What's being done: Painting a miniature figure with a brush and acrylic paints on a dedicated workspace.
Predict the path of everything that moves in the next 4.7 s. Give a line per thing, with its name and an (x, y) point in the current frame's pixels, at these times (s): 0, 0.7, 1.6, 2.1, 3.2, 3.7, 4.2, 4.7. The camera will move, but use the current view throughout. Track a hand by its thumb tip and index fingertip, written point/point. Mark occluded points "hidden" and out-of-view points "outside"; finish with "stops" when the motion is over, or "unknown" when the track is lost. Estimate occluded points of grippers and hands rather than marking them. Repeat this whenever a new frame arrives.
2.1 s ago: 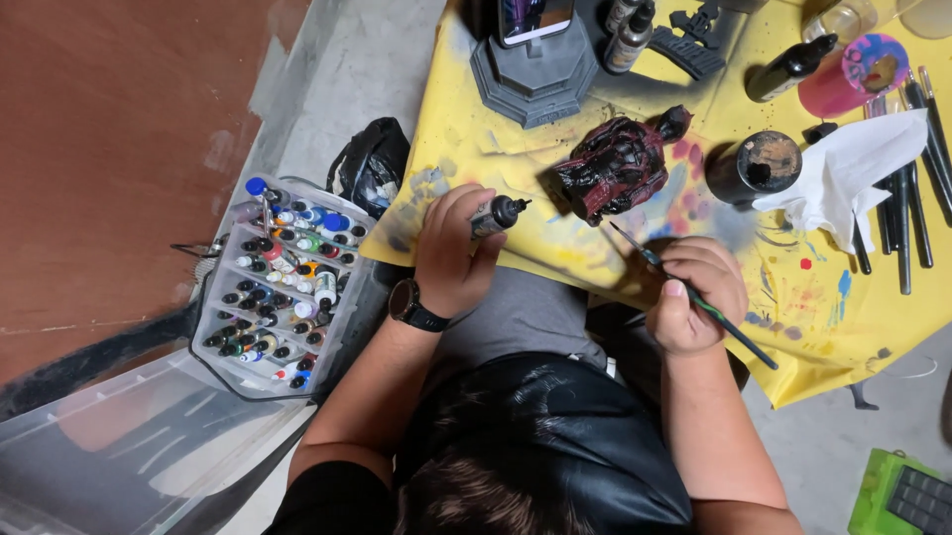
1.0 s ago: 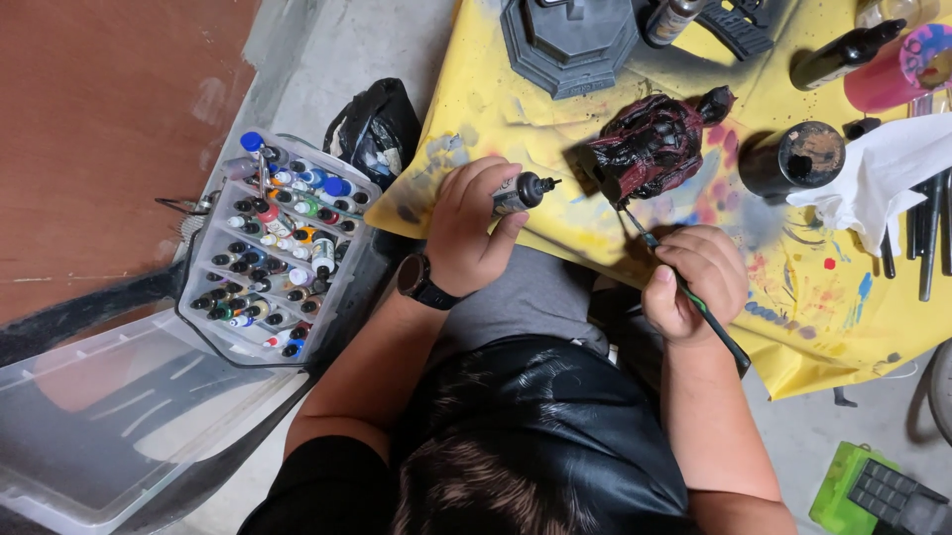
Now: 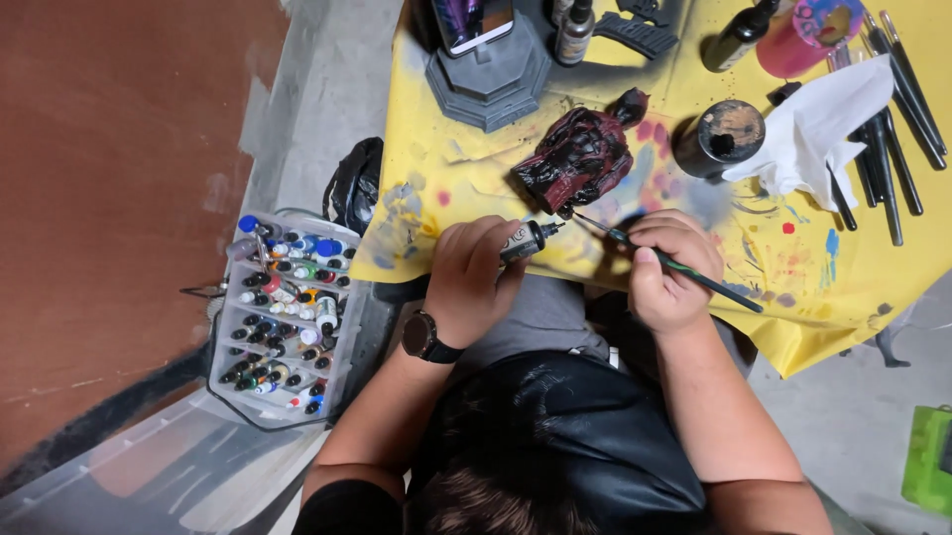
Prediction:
green and black paintbrush: (668, 262) (677, 254) (675, 228) (669, 226) (675, 233) (670, 244) stops
black paint dropper bottle: (527, 241) (530, 237) (553, 240) (554, 238) (555, 239) (540, 245) stops
left hand: (525, 252)/(518, 222) (529, 249)/(523, 216) (554, 254)/(545, 218) (555, 253)/(548, 220) (559, 251)/(551, 219) (544, 258)/(532, 224) stops
right hand: (641, 240)/(635, 239) (650, 231)/(639, 234) (645, 214)/(636, 217) (639, 220)/(631, 216) (650, 218)/(639, 222) (648, 221)/(636, 226) stops

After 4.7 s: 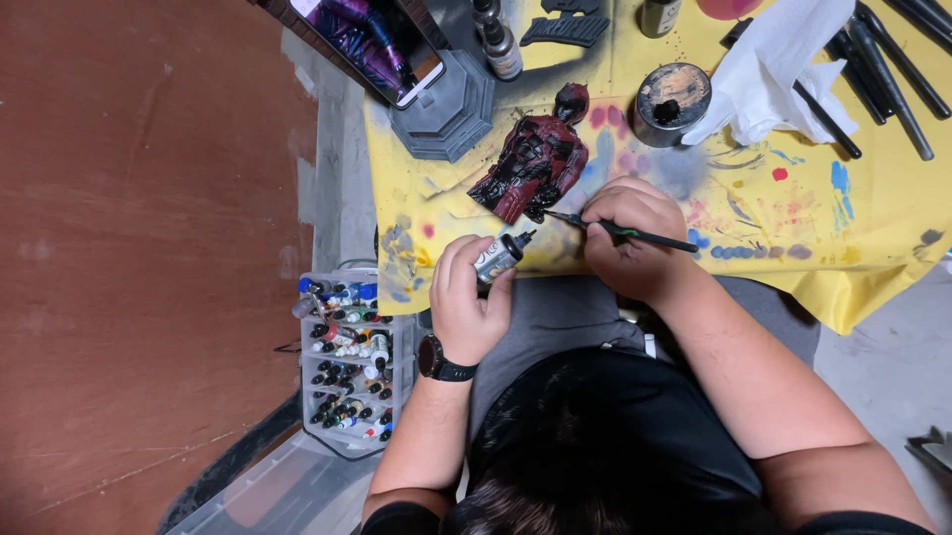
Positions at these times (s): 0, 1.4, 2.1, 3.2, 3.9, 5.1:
right hand: (591, 214)/(584, 219) (590, 217)/(583, 227) (591, 223)/(582, 230) (580, 232)/(573, 236) (583, 233)/(577, 235) (584, 233)/(584, 235)

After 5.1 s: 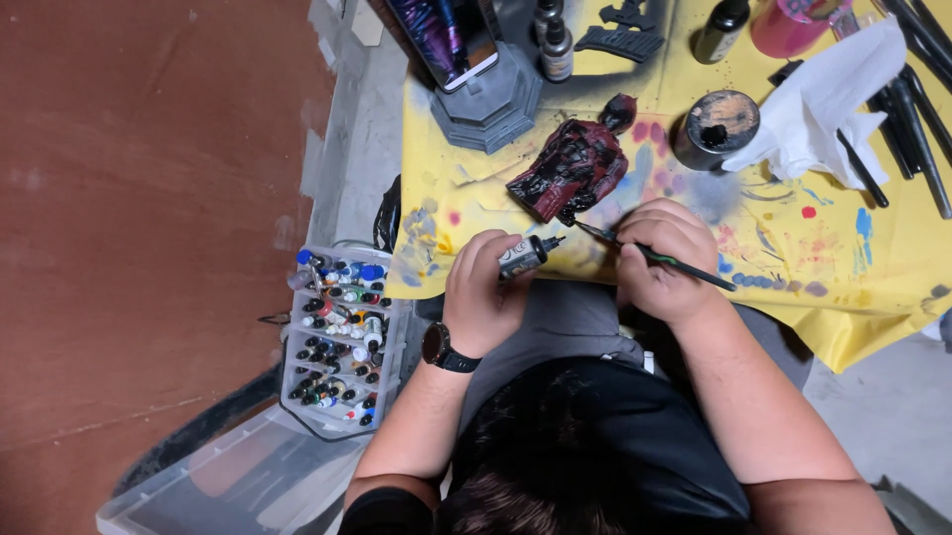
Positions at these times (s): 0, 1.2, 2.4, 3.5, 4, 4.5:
green and black paintbrush: (654, 256) (645, 263) (686, 251) (712, 241) (771, 247) (722, 269)
black paint dropper bottle: (527, 256) (524, 262) (455, 209) (458, 193) stops
left hand: (531, 268)/(517, 236) (523, 280)/(515, 249) (475, 219)/(447, 195) (558, 217)/(510, 173) (578, 191)/(525, 154) (585, 185)/(529, 147)
right hand: (623, 238)/(619, 240) (615, 248)/(622, 248) (659, 235)/(655, 238) (684, 229)/(676, 228) (736, 239)/(734, 229) (674, 244)/(669, 241)

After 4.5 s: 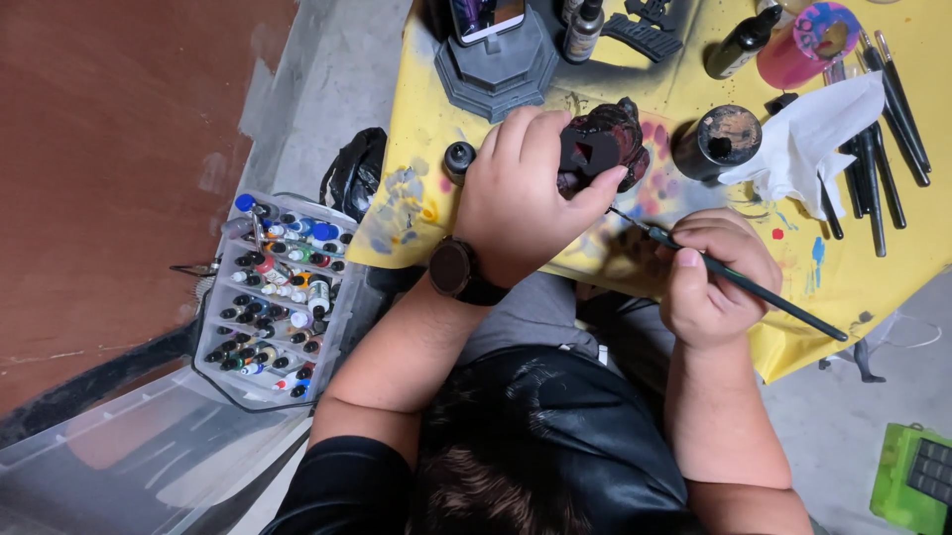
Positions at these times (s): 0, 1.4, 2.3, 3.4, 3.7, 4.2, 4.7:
green and black paintbrush: (729, 273) (758, 275) (732, 282) (726, 287) (750, 294) (789, 294) (801, 298)
dark red and black figure: (602, 147) (624, 136) (645, 100) (647, 101) (640, 100) (586, 180) (562, 191)
left hand: (616, 170)/(567, 119) (645, 148)/(580, 123) (657, 118)/(602, 72) (663, 117)/(604, 73) (652, 116)/(598, 75) (585, 209)/(543, 149) (546, 259)/(523, 249)
right hand: (689, 243)/(680, 240) (716, 246)/(716, 239) (695, 253)/(698, 246) (688, 257)/(695, 251) (711, 267)/(713, 257) (757, 276)/(752, 262) (772, 281)/(764, 264)

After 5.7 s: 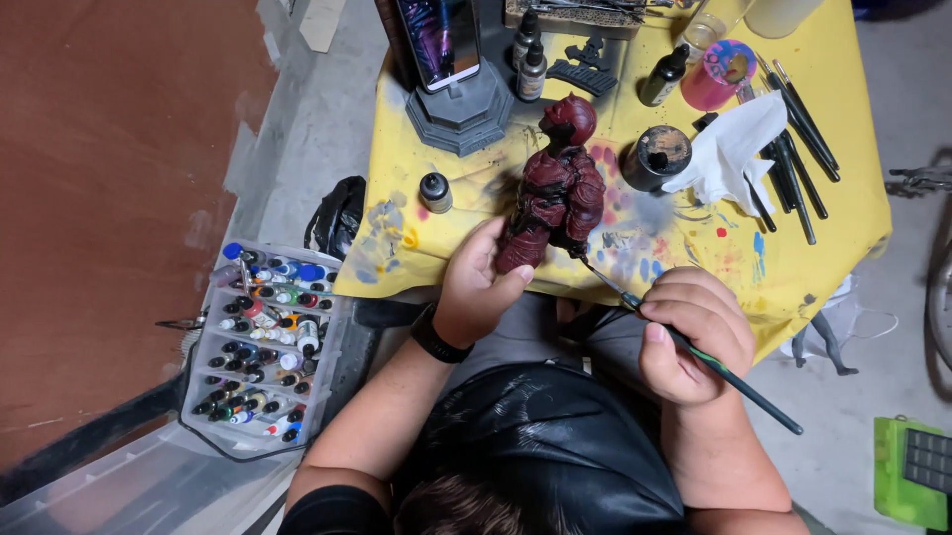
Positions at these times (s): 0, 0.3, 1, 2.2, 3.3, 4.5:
green and black paintbrush: (692, 348) (681, 339) (673, 326) (712, 323) (712, 318) (691, 319)
dark red and black figure: (555, 187) (565, 190) (576, 196) (571, 194) (567, 197) (553, 202)
right hand: (649, 322)/(642, 311) (640, 311)/(633, 301) (629, 293)/(625, 292) (665, 290)/(658, 291) (662, 284)/(656, 284) (650, 286)/(640, 283)

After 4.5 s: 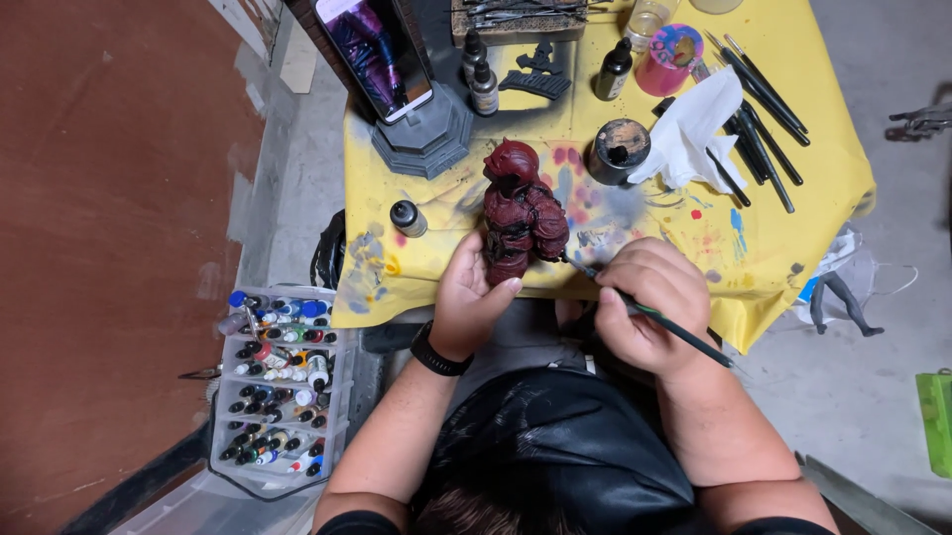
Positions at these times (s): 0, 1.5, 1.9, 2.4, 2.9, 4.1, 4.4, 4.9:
green and black paintbrush: (649, 312) (624, 106) (589, 103) (553, 88) (578, 78) (378, 230) (408, 248) (650, 242)
black paint dropper bottle: (408, 218) (408, 218) (408, 218) (408, 218) (408, 218) (407, 228) (407, 230) (618, 240)
dark red and black figure: (519, 211) (529, 192) (523, 174) (514, 145) (527, 142) (514, 126) (521, 130) (498, 123)
left hand: (523, 282)/(493, 222) (516, 255)/(494, 195) (519, 231)/(499, 174) (507, 218)/(478, 165) (526, 194)/(491, 119) (534, 200)/(460, 166) (527, 233)/(479, 175) (519, 192)/(483, 134)
right hand: (603, 286)/(597, 283) (553, 142)/(572, 88) (532, 135)/(539, 83) (513, 128)/(517, 77) (530, 117)/(541, 67) (361, 257)/(370, 223) (373, 258)/(386, 219) (603, 260)/(641, 233)

